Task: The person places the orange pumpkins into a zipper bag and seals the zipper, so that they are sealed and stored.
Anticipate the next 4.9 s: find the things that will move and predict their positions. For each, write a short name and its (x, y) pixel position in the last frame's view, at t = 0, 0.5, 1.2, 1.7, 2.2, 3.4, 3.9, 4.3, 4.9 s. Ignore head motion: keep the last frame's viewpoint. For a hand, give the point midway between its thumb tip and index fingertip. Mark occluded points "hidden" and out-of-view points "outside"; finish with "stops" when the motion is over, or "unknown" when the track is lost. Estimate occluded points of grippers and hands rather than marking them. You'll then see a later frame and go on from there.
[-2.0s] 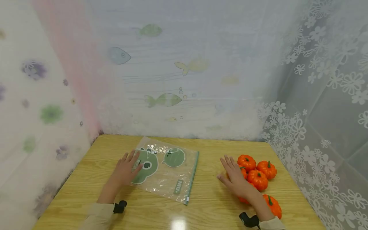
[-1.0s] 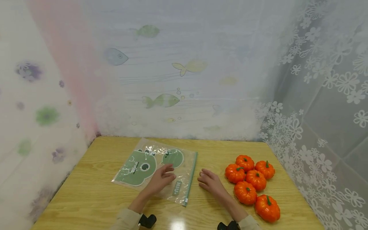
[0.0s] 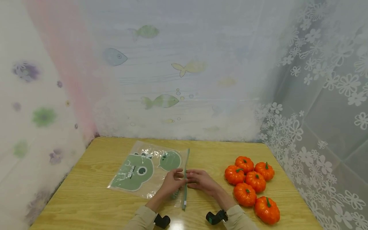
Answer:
clear zipper bag with green cartoon print: (154, 173) (153, 174) (153, 176) (154, 177) (154, 177) (162, 177) (161, 169) (162, 166) (163, 174)
left hand: (184, 174) (182, 174) (182, 173) (180, 167) (174, 162) (161, 155) (151, 150) (149, 150) (159, 153)
right hand: (186, 173) (182, 173) (182, 171) (181, 167) (183, 165) (190, 158) (196, 156) (200, 155) (195, 159)

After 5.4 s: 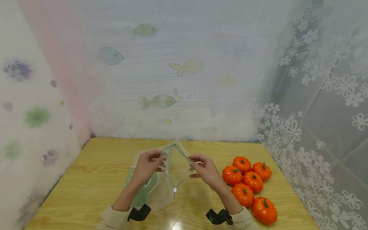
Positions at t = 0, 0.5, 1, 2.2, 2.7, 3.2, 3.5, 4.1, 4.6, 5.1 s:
small orange pumpkin: (243, 195) (243, 195) (243, 195) (243, 195) (245, 197) (243, 196) (237, 195) (235, 194) (233, 192) (234, 183)
right hand: (187, 160) (189, 159) (198, 163) (231, 176) (238, 185) (239, 194) (235, 193) (232, 193) (230, 190) (231, 182)

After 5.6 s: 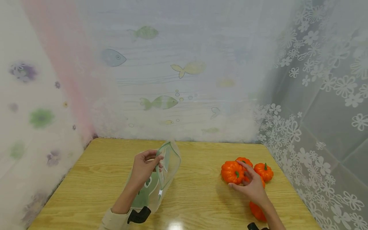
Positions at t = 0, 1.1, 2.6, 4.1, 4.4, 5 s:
small orange pumpkin: (232, 172) (209, 182) (181, 167) (181, 171) (176, 171) (152, 179)
left hand: (160, 155) (162, 158) (165, 156) (171, 158) (170, 158) (164, 153)
right hand: (230, 171) (208, 180) (180, 166) (177, 170) (175, 168) (181, 162)

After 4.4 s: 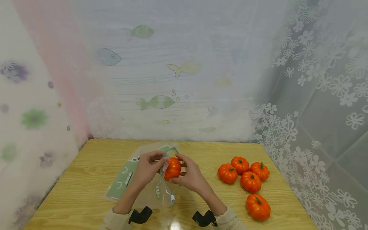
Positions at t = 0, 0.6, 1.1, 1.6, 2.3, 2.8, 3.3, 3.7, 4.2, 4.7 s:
small orange pumpkin: (172, 169) (147, 177) (145, 178) (146, 178) (145, 177) (144, 178) stops
small orange pumpkin: (227, 173) (227, 173) (227, 173) (227, 173) (227, 173) (227, 173) (224, 173) (221, 171) stops
left hand: (166, 156) (160, 152) (157, 151) (158, 153) (155, 152) (153, 153) stops
right hand: (171, 167) (177, 161) (197, 161) (211, 165) (228, 168) (229, 171) (225, 170) (222, 168) (222, 167) (219, 167)

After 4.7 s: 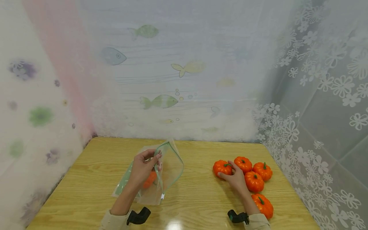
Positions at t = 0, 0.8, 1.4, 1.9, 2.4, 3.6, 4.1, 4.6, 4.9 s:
small orange pumpkin: (147, 179) (147, 180) (149, 182) (149, 182) (149, 181) (150, 182) (153, 183) stops
small orange pumpkin: (222, 169) (221, 165) (215, 169) (210, 168) (205, 170) (188, 181) (186, 168) (183, 167) (182, 168)
left hand: (159, 154) (159, 155) (161, 157) (161, 157) (161, 157) (163, 158) (165, 159) (167, 157) (169, 156)
right hand: (222, 167) (221, 163) (215, 167) (210, 167) (206, 169) (190, 180) (188, 168) (183, 167) (182, 167)

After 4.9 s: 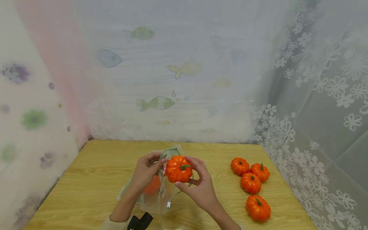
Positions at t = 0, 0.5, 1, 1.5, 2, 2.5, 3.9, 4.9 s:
small orange pumpkin: (151, 185) (150, 184) (149, 183) (149, 183) (149, 183) (148, 183) (145, 183) (144, 182)
small orange pumpkin: (178, 170) (177, 171) (176, 172) (175, 171) (174, 172) (172, 173) (156, 180) (156, 180)
left hand: (165, 158) (163, 157) (162, 157) (163, 157) (163, 157) (162, 157) (156, 153) (154, 155)
right hand: (178, 168) (175, 169) (173, 169) (172, 169) (169, 170) (168, 171) (190, 174) (235, 188)

